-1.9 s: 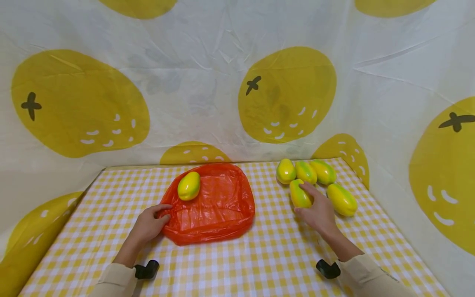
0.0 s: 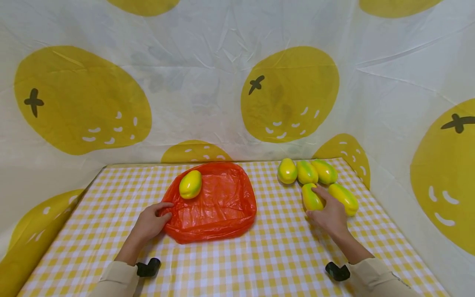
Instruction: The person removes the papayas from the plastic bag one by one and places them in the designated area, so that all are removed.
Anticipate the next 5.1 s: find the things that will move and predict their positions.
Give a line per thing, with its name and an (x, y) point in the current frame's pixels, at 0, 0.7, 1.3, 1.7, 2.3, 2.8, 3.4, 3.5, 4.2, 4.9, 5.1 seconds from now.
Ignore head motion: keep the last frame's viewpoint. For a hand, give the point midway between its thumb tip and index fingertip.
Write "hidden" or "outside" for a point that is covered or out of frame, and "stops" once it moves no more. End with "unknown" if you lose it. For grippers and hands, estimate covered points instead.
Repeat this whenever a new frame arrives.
right hand: (317, 201) (319, 201) (319, 200) (318, 197) (299, 188) (283, 186) (270, 184) (266, 184) (244, 183) (222, 183) (215, 184)

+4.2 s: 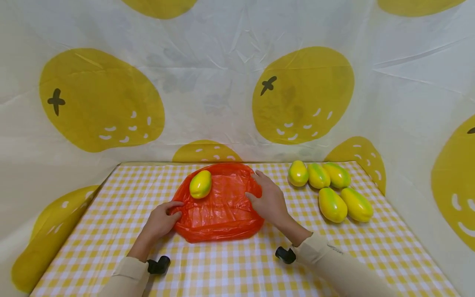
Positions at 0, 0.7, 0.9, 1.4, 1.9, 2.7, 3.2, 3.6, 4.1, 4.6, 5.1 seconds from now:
yellow-green papaya: (200, 184) (200, 184) (200, 184) (200, 184) (200, 183) (199, 183) (200, 183) (204, 183) (211, 182) (219, 182) (225, 182)
right hand: (254, 184) (231, 184) (225, 185) (210, 185) (202, 181) (200, 181) (201, 182) (205, 182) (211, 183) (220, 183) (226, 183)

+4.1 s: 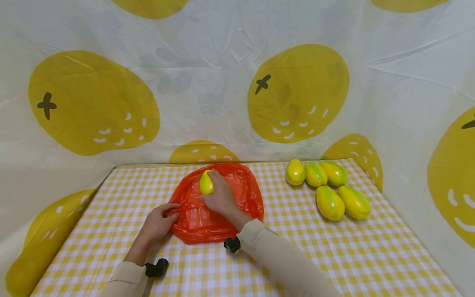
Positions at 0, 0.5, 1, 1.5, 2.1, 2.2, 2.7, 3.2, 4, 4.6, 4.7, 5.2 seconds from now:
yellow-green papaya: (208, 183) (217, 182) (223, 182) (231, 182) (238, 182) (240, 182) (247, 183) (254, 185) (263, 187) (274, 189) (275, 190) (284, 192)
right hand: (208, 184) (217, 184) (223, 183) (231, 183) (239, 183) (240, 183) (247, 184) (255, 187) (264, 189) (276, 191) (278, 191) (287, 194)

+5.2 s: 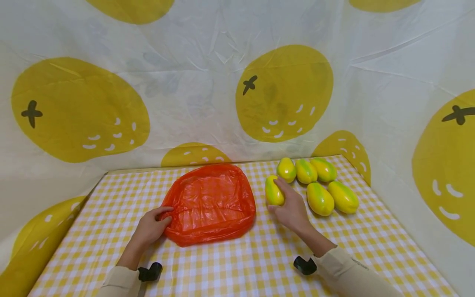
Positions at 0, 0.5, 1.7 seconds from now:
yellow-green papaya: (275, 191) (281, 193) (287, 198)
right hand: (278, 192) (285, 195) (290, 198)

